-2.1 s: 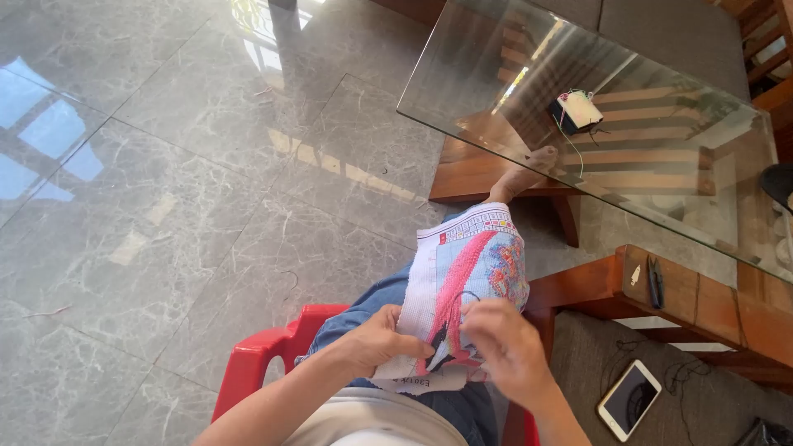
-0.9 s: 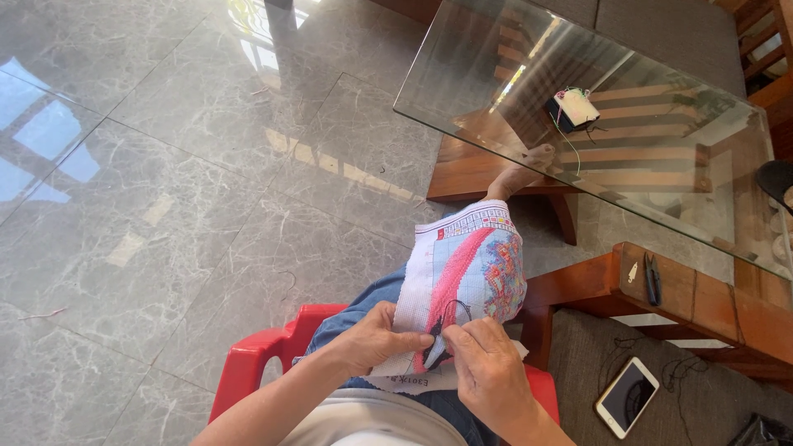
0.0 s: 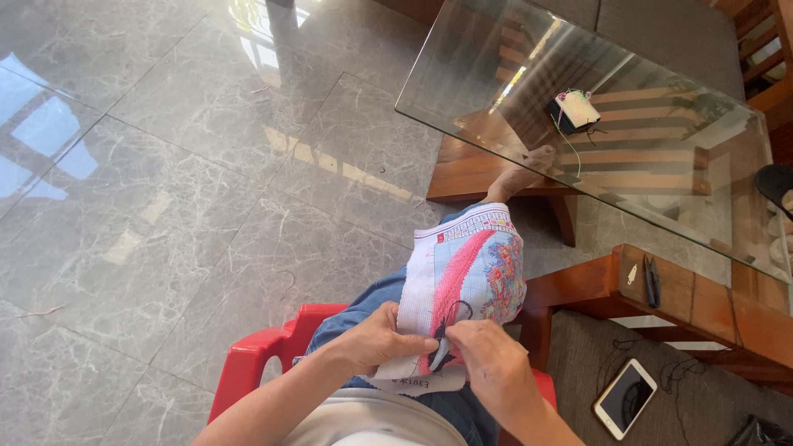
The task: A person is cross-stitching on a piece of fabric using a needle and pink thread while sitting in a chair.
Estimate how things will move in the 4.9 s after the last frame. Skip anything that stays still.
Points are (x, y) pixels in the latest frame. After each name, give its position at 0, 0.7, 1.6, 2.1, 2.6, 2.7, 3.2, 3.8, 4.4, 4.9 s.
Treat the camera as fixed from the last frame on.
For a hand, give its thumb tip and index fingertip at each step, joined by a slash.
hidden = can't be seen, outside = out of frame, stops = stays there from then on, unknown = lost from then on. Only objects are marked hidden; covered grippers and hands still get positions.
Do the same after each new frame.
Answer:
needle with dark thread: (446, 330) (449, 405) (473, 317) (454, 332) (452, 333) (452, 333) (450, 333) (456, 338) (471, 410) (471, 293)
left hand: (439, 345)/(435, 348) (439, 345)/(438, 341) (446, 312)/(451, 330) (443, 341)/(430, 348) (442, 343)/(426, 350) (443, 344)/(424, 350) (443, 335)/(440, 338) (449, 355)/(444, 352) (442, 334)/(442, 337) (461, 344)/(445, 353)
right hand: (458, 338)/(449, 333) (471, 430)/(469, 436) (481, 325)/(473, 321) (461, 343)/(458, 332) (467, 345)/(456, 336) (470, 348)/(454, 337) (456, 341)/(454, 337) (463, 349)/(458, 338) (523, 435)/(511, 441) (497, 299)/(486, 296)

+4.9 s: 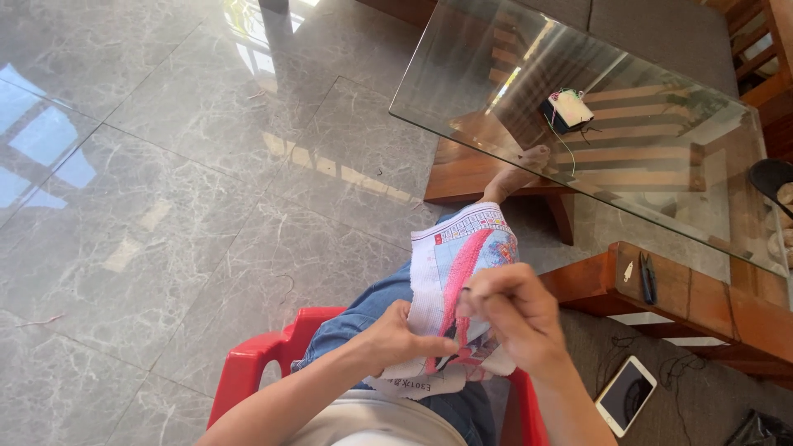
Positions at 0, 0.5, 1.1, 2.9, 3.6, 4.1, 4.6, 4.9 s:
needle with dark thread: (465, 294) (446, 323) (446, 324) (431, 354) (433, 338) (459, 327) (446, 334) (446, 335)
left hand: (458, 345)/(442, 354) (441, 333)/(444, 334) (439, 336)/(437, 342) (431, 327)/(434, 336) (449, 343)/(441, 341) (448, 344)/(445, 338) (443, 347)/(433, 351) (443, 350)/(430, 353)
right hand: (490, 299)/(479, 295) (463, 333)/(450, 320) (459, 338)/(450, 321) (430, 378)/(425, 370) (455, 350)/(445, 356) (471, 337)/(464, 327) (460, 345)/(450, 334) (465, 348)/(449, 337)

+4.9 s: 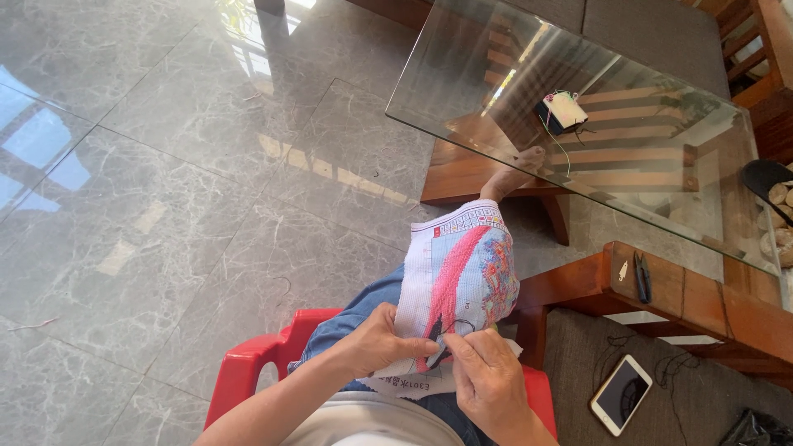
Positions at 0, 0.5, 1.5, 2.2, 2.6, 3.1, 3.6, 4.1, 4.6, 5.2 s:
needle with dark thread: (442, 333) (441, 332) (434, 342) (471, 400) (417, 297) (438, 328) (436, 328) (436, 334) stops
left hand: (440, 348)/(427, 352) (433, 330)/(424, 347) (438, 359)/(434, 351) (430, 356)/(423, 361) (436, 344)/(412, 341) (428, 337)/(430, 340) (426, 338)/(423, 343) (427, 341)/(419, 351) (428, 342)/(429, 344) (428, 346)/(419, 350)
right hand: (462, 346)/(446, 335) (452, 343)/(446, 334) (441, 347)/(440, 335) (499, 425)/(503, 437) (429, 285)/(420, 282) (450, 339)/(441, 325) (445, 339)/(438, 325) (447, 335)/(440, 335) (445, 334)/(440, 344) (439, 341)/(439, 344)

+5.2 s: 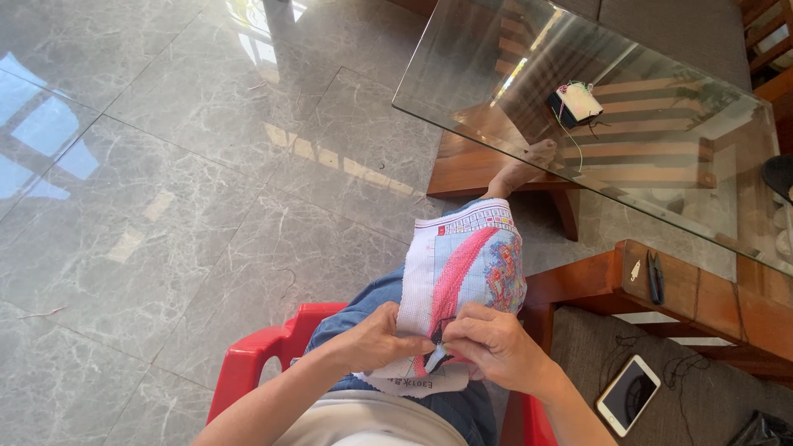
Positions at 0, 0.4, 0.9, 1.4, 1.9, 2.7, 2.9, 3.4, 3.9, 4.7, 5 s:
needle with dark thread: (441, 339) (446, 336) (414, 392) (438, 372) (477, 298) (450, 334) (449, 334) (447, 333) (446, 337) (433, 352) (403, 391)
left hand: (434, 346)/(425, 349) (429, 328)/(434, 339) (428, 315)/(435, 328) (450, 353)/(429, 349) (443, 323)/(440, 325) (443, 345)/(431, 350) (443, 348)/(431, 351) (440, 332)/(438, 342) (439, 337)/(441, 340) (442, 353)/(425, 357) (439, 362)/(423, 357)
right hand: (446, 341)/(446, 345) (456, 348)/(450, 340) (423, 419)/(424, 413) (458, 387)/(451, 395) (486, 303)/(478, 295) (463, 344)/(454, 333) (466, 347)/(453, 335) (458, 344)/(451, 335) (450, 344)/(453, 343) (441, 368)/(435, 360) (387, 425)/(396, 432)

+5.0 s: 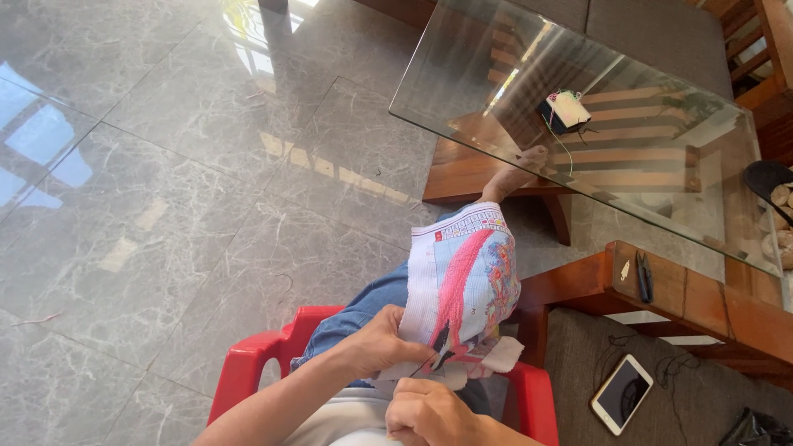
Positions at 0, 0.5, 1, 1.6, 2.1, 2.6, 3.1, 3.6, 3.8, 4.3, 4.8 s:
cross-stitch fabric with pink pattern: (457, 294) (463, 278) (454, 288) stops
needle with dark thread: (403, 383) (407, 308) (444, 322) (441, 322) (439, 327) (435, 335) (393, 386) (446, 316) (452, 315) (444, 330) (444, 331)
left hand: (437, 356)/(421, 352) (446, 336)/(424, 341) (431, 332)/(434, 332) (430, 334)/(431, 335) (433, 330)/(431, 337) (430, 356)/(430, 349) (427, 348)/(430, 346) (438, 310)/(437, 322) (441, 334)/(433, 334) (440, 339)/(432, 338) (439, 342)/(425, 346)
right hand: (388, 416)/(397, 422) (426, 302)/(415, 302) (455, 331)/(447, 319) (453, 329)/(443, 323) (453, 321)/(442, 327) (446, 342)/(438, 332) (388, 413)/(389, 416) (458, 325)/(449, 316) (465, 320)/(458, 311) (455, 340)/(449, 327) (462, 342)/(448, 331)

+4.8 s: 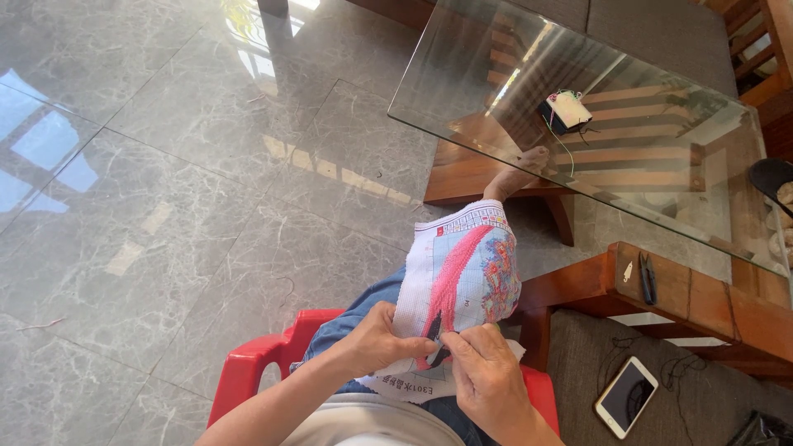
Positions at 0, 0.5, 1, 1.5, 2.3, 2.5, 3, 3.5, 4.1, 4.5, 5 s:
needle with dark thread: (441, 334) (441, 335) (440, 339) (436, 343) (422, 289) (426, 296) (448, 322) (442, 324) (439, 326) (438, 330) (434, 331)
left hand: (437, 346)/(422, 350) (431, 334)/(423, 345) (438, 350)/(431, 347) (441, 362)/(430, 359) (448, 340)/(427, 337) (439, 321)/(433, 328) (434, 331)/(436, 333) (433, 333)/(430, 337) (433, 337)/(422, 343) (433, 336)/(432, 341) (417, 344)/(421, 341)
right hand: (460, 345)/(445, 335) (450, 340)/(442, 338) (444, 344)/(446, 333) (441, 343)/(436, 337) (427, 295)/(421, 293) (437, 299)/(426, 297) (463, 333)/(451, 320) (459, 335)/(444, 321) (453, 333)/(443, 326) (449, 332)/(441, 330) (443, 342)/(430, 335)

